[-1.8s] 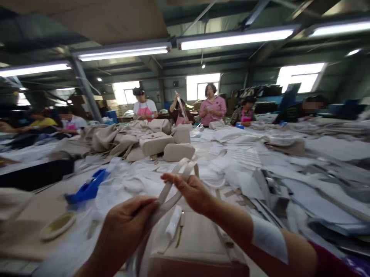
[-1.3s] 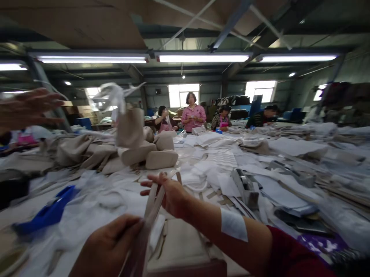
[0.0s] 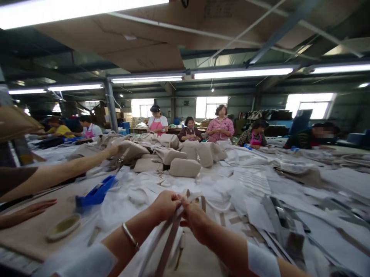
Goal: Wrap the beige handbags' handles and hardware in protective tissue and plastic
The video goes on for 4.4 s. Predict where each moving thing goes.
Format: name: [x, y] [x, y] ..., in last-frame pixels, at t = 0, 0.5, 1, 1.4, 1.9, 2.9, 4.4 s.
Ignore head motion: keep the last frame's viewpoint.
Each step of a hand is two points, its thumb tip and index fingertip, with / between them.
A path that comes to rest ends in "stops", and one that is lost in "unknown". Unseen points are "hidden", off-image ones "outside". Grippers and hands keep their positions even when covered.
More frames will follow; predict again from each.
beige handbag: [194, 254] [196, 247] [195, 257] outside outside outside outside
translucent plastic strap sleeve: [165, 239] [168, 226] [174, 238] [167, 270] [168, 271] outside [177, 238]
left hand: [182, 201]/[180, 209] [181, 197]/[180, 198] [182, 200]/[182, 201] [178, 189]/[179, 200] [179, 192]/[177, 195] [178, 240]/[179, 245] [183, 244]/[186, 250]
right hand: [181, 196]/[175, 205] [192, 186]/[182, 191] [182, 201]/[183, 197] [183, 207]/[183, 202] [183, 210]/[184, 208] unknown

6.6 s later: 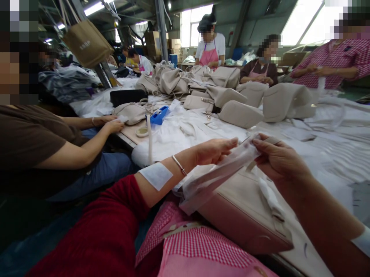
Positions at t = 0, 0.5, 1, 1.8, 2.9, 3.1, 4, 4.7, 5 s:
beige handbag: [243, 209] [242, 210] [242, 206] [243, 203] [242, 203] [243, 207] [239, 205] [236, 203] [235, 204]
translucent plastic strap sleeve: [217, 177] [188, 183] [195, 186] [209, 181] [210, 171] [204, 176] [206, 174] [204, 158] [203, 159]
left hand: [241, 140]/[244, 152] [130, 223]/[136, 215] [171, 173]/[171, 173] [233, 150]/[232, 154] [237, 136]/[236, 140] [236, 141]/[231, 145] [238, 147]/[232, 149] unknown
right hand: [251, 140]/[254, 134] [248, 141]/[252, 135] [234, 145]/[236, 142] [254, 140]/[243, 141] [253, 133]/[249, 131] [243, 139]/[237, 137] [250, 141]/[245, 140] [248, 136]/[241, 135] [238, 143]/[235, 131]

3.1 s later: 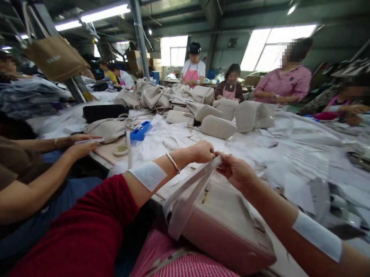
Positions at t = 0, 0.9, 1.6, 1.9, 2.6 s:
beige handbag: [228, 227] [225, 224] [221, 224] [220, 225] [221, 231]
translucent plastic strap sleeve: [188, 196] [191, 194] [187, 177] [186, 178] [182, 183]
right hand: [221, 155]/[216, 153] [228, 155]/[223, 155] [224, 153]/[219, 151] [217, 160]/[213, 148] [211, 176]/[207, 161]

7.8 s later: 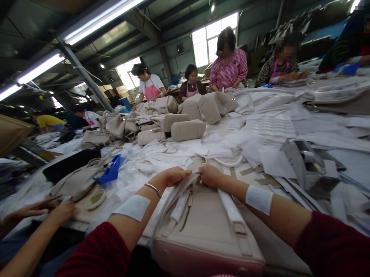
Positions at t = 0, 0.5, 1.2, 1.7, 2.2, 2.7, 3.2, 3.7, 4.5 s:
beige handbag: [205, 229] [208, 231] [212, 230] [205, 230] [206, 235] [205, 218] [209, 210] [210, 209] [205, 217]
translucent plastic strap sleeve: [172, 199] [170, 205] [163, 197] [166, 206] [169, 198] [173, 201] [179, 191] [184, 187] [175, 206]
left hand: [195, 171]/[191, 182] [198, 180]/[197, 180] [164, 191]/[160, 196] [165, 185]/[172, 188] [159, 189]/[168, 199] [171, 205]/[175, 204] [178, 198]/[182, 205] [174, 213]/[179, 226] unknown
right hand: [199, 177]/[201, 176] [199, 177]/[199, 174] [201, 169]/[197, 162] [189, 161]/[183, 159] [188, 179]/[179, 158] [178, 180]/[170, 176] [184, 181]/[177, 179] [188, 177]/[183, 175] [174, 188]/[169, 184]

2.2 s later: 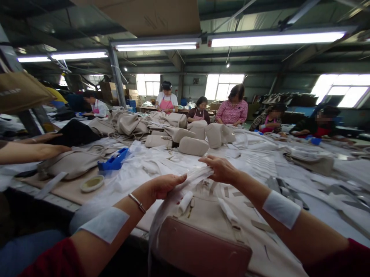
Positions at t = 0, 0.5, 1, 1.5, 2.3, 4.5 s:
beige handbag: [205, 231] [205, 215] [207, 210] [207, 210] [202, 216] hidden
translucent plastic strap sleeve: [173, 196] [177, 198] [183, 192] [186, 190] [175, 204] hidden
left hand: [189, 176]/[187, 188] [201, 185]/[197, 190] [207, 181]/[202, 192] [202, 192]/[197, 207] unknown
right hand: [204, 178]/[199, 161] [198, 176]/[192, 172] [200, 179]/[196, 175] [203, 177]/[200, 174] [195, 180]/[191, 177] unknown

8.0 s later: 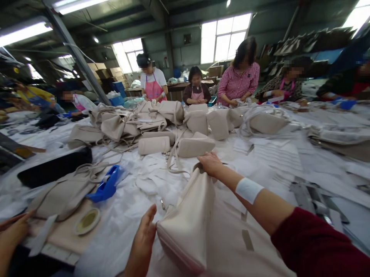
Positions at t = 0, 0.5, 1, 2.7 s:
beige handbag: [188, 219] [192, 235] outside [223, 276]
right hand: [204, 167]/[199, 162] [202, 185]/[204, 187] outside outside

